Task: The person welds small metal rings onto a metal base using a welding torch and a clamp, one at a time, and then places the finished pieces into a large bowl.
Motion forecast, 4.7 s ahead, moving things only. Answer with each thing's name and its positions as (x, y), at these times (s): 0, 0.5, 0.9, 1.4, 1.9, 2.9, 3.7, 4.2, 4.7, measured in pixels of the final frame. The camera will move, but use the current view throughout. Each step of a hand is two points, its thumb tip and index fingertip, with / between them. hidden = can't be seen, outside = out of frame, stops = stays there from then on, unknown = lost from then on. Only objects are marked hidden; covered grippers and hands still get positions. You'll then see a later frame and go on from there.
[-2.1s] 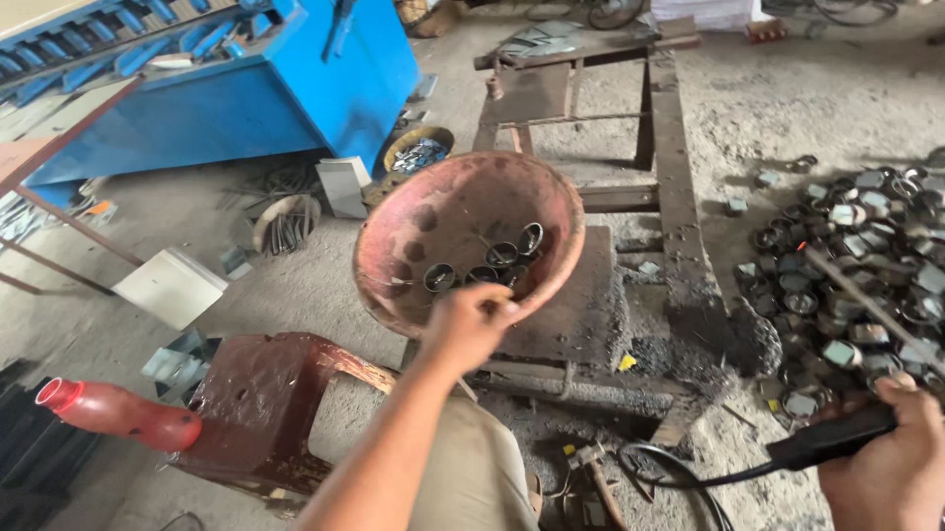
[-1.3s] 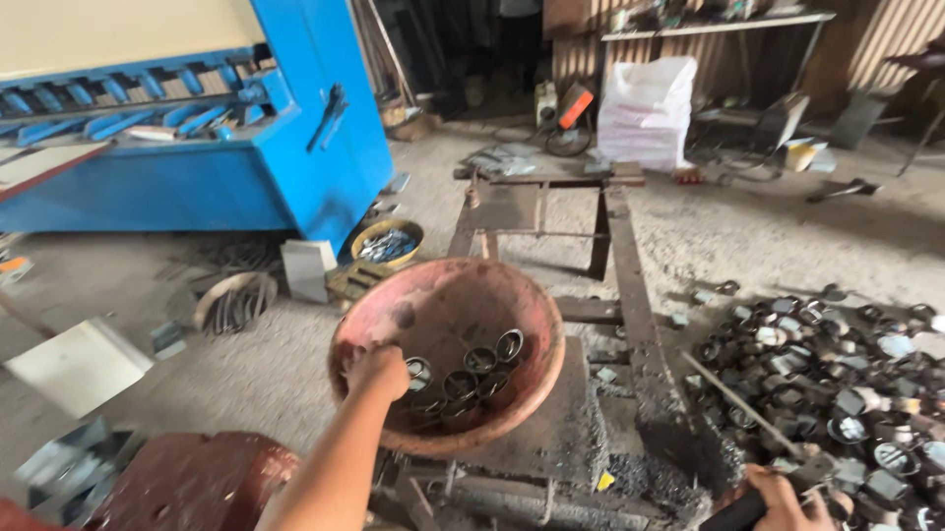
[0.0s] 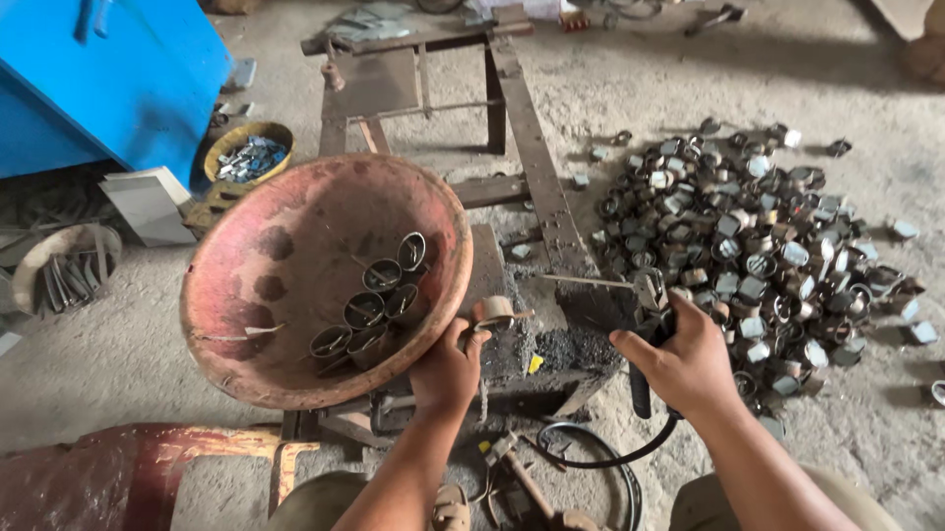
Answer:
black welding electrode holder with rod: (650, 327) (635, 348) (630, 352) (638, 352) (636, 351) (636, 349) (718, 310) (778, 335) (766, 327)
small metal ring: (495, 314) (500, 306) (502, 308) (503, 310) (504, 312) hidden (546, 307) hidden hidden
thin metal holding rod: (480, 323) (465, 321) (464, 321) hidden hidden hidden (464, 335) hidden hidden
left hand: (484, 335)/(464, 328) (458, 330)/(457, 309) (456, 333)/(456, 310) (455, 333)/(465, 294) (457, 334)/(456, 307) (457, 329)/(445, 309) (475, 335)/(468, 330) (569, 312)/(562, 317) (445, 208)/(443, 201)
right hand: (620, 336)/(650, 300) (606, 366)/(627, 336) (603, 373)/(627, 346) (608, 366)/(627, 342) (607, 373)/(629, 354) (609, 367)/(633, 351) (698, 290)/(711, 282) (770, 312)/(782, 307) (770, 311)/(770, 313)

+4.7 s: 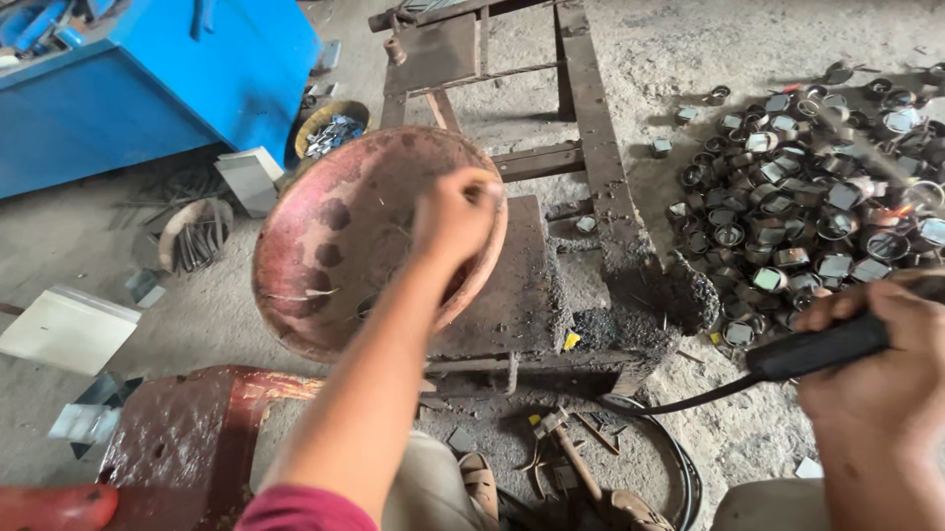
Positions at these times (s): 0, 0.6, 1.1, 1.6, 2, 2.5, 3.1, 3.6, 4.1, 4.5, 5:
black welding electrode holder with rod: (864, 332) (789, 319) (754, 313) (696, 324) (675, 335) (665, 336) stops
small metal ring: (462, 227) (457, 230) (487, 235) (536, 287) stops
thin metal holding rod: hidden hidden (466, 254) (517, 296) (510, 295) (504, 296) hidden hidden hidden hidden hidden
left hand: (494, 188)/(494, 181) (436, 210)/(450, 194) (460, 264)/(452, 249) (515, 304)/(507, 292) (500, 302)/(500, 290) (495, 302)/(499, 287) (495, 303)/(501, 287) (497, 307)/(498, 290) (498, 306)/(493, 293) (497, 306)/(493, 290) (497, 309)/(491, 298)
right hand: (872, 313)/(872, 316) (773, 292)/(784, 281) (716, 304)/(738, 299) (657, 336)/(694, 304) (639, 352)/(682, 338) (633, 363)/(670, 345) (628, 365)/(667, 346) (628, 367)/(665, 348) (629, 361)/(665, 339) (627, 362)/(667, 349) (627, 362)/(663, 346)

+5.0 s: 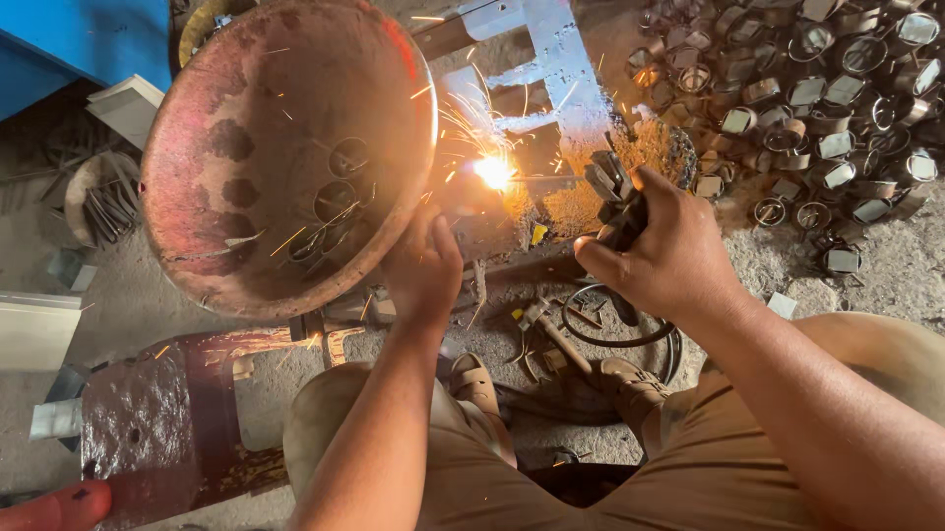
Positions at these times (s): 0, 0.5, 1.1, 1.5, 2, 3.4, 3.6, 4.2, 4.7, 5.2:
black welding electrode holder with rod: (620, 214) (624, 210) (660, 188) (815, 159) (835, 184) (672, 177) (651, 188) (620, 211) (610, 217) (605, 222)
small metal ring: (349, 158) (349, 158) (349, 158) (349, 158) (349, 158) (489, 189) (474, 190) (469, 195) stops
thin metal holding rod: hidden hidden hidden hidden hidden (464, 203) (458, 204) (445, 210) stops
left hand: (441, 222)/(432, 211) (442, 222)/(435, 211) (445, 223)/(432, 212) (491, 244)/(488, 242) (455, 79)/(448, 38) (468, 211)/(458, 200) (458, 214)/(447, 204) (442, 220)/(434, 199) stops
right hand: (586, 247)/(624, 219) (587, 246)/(624, 199) (618, 211)/(651, 187) (767, 136)/(804, 127) (795, 180)/(813, 176) (627, 195)/(650, 161) (611, 218)/(636, 175) (583, 246)/(624, 215) (578, 251)/(619, 225) (573, 260)/(611, 225)

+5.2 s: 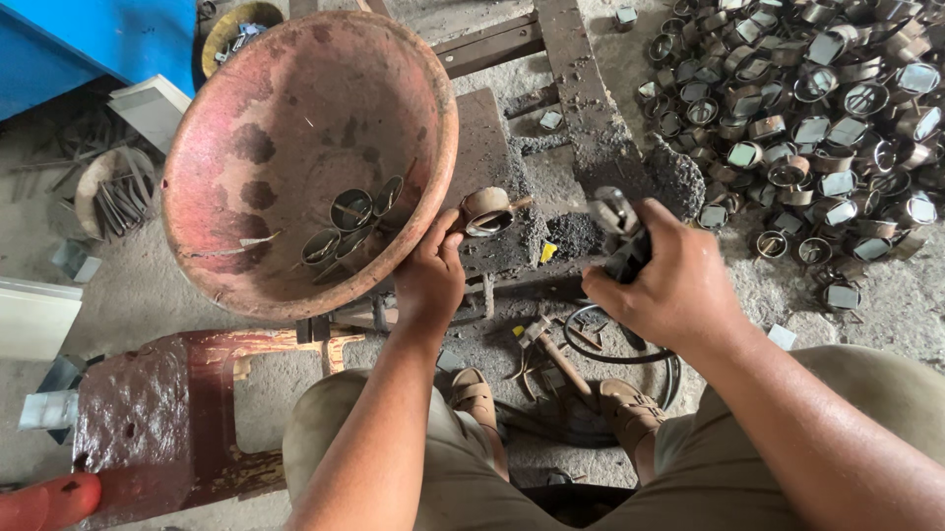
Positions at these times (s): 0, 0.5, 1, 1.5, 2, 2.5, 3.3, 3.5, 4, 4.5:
black welding electrode holder with rod: (626, 243) (624, 246) (629, 238) (622, 245) (640, 242) (616, 253) (618, 254) (628, 247) (659, 228) (619, 249)
left hand: (458, 234)/(453, 212) (455, 234)/(449, 214) (458, 236)/(451, 208) (457, 237)/(452, 209) (458, 236)/(453, 209) (458, 238)/(454, 205) (457, 241)/(454, 207) (460, 240)/(452, 209) (458, 234)/(460, 228) (451, 240)/(454, 232)
right hand: (593, 277)/(631, 246) (587, 277)/(626, 236) (596, 268)/(632, 237) (590, 275)/(627, 245) (609, 262)/(634, 234) (583, 279)/(619, 234) (586, 279)/(618, 250) (594, 269)/(624, 229) (620, 254)/(650, 223) (588, 280)/(626, 240)

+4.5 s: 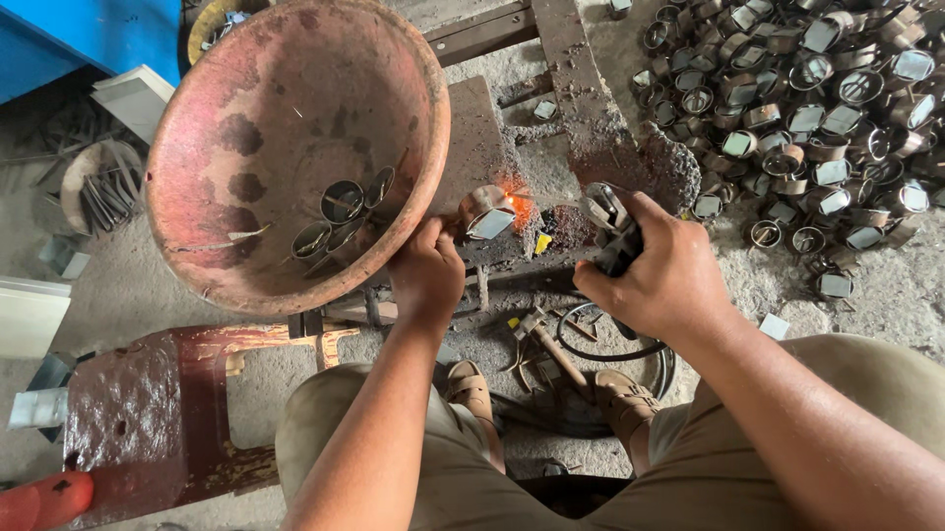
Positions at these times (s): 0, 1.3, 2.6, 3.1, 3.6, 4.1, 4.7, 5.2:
black welding electrode holder with rod: (616, 239) (716, 176) (781, 202) (731, 197) (655, 216) (617, 230) stops
small metal ring: (486, 212) (484, 209) outside outside hidden hidden hidden hidden
small metal ring: (343, 202) (343, 202) (343, 202) (285, 166) (488, 213) (479, 201) stops
thin metal holding rod: (459, 233) hidden hidden (292, 176) (478, 225) (463, 219) stops
left hand: (445, 232)/(449, 224) (442, 229)/(439, 233) (337, 203)/(328, 182) (283, 184)/(283, 167) (472, 231)/(470, 216) (447, 231)/(451, 219) (444, 230)/(447, 212) (444, 229)/(446, 213)
right hand: (585, 271)/(622, 230) (672, 182)/(701, 163) (744, 173)/(745, 195) (708, 171)/(726, 163) (627, 222)/(653, 212) (585, 253)/(624, 230) (580, 259)/(613, 247) (583, 254)/(611, 235)

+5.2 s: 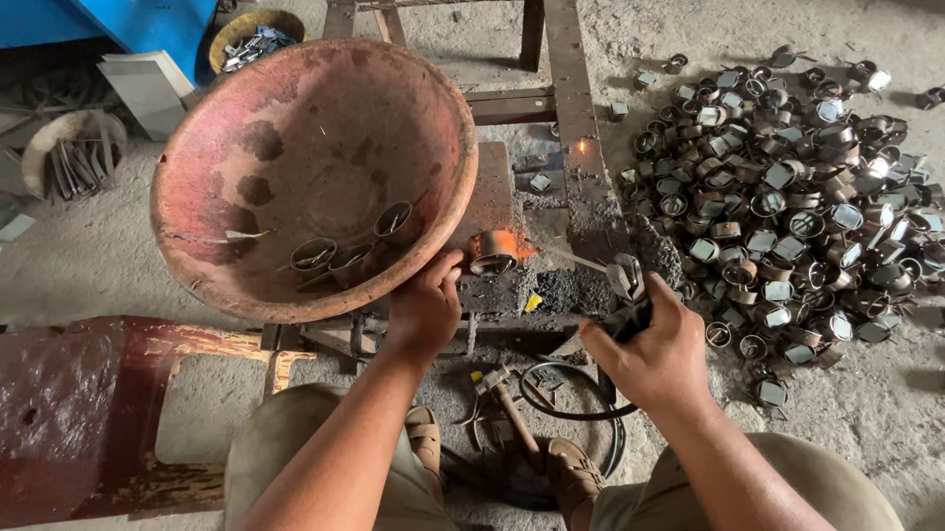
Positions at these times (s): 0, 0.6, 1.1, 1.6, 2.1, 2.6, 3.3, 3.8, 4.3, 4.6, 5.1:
black welding electrode holder with rod: (625, 313) (618, 313) (621, 314) (619, 310) (623, 305) (621, 304) (761, 271) (789, 295) (782, 278) (771, 275) (761, 288)
small metal ring: (493, 252) (490, 253) (490, 255) (489, 251) hidden hidden (527, 284) (503, 525) stops
thin metal holding rod: (468, 264) hidden hidden hidden hidden hidden (495, 295) (503, 318) (511, 344) (502, 335) hidden
left hand: (453, 272)/(458, 257) (455, 272)/(458, 256) (456, 273)/(456, 256) (455, 275)/(457, 257) (458, 273)/(457, 256) (457, 271)/(463, 256) (504, 293)/(497, 289) (560, 297)/(549, 296) (526, 349)/(514, 346) (522, 343)/(506, 342) (352, 202)/(343, 198)
right hand: (592, 326)/(617, 315) (584, 331)/(614, 317) (587, 328)/(617, 319) (588, 323)/(614, 318) (588, 323)/(614, 315) (590, 320)/(614, 309) (773, 247)/(758, 237) (806, 267)/(801, 254) (797, 250)/(780, 245) (794, 251)/(777, 247) (781, 256)/(765, 273)

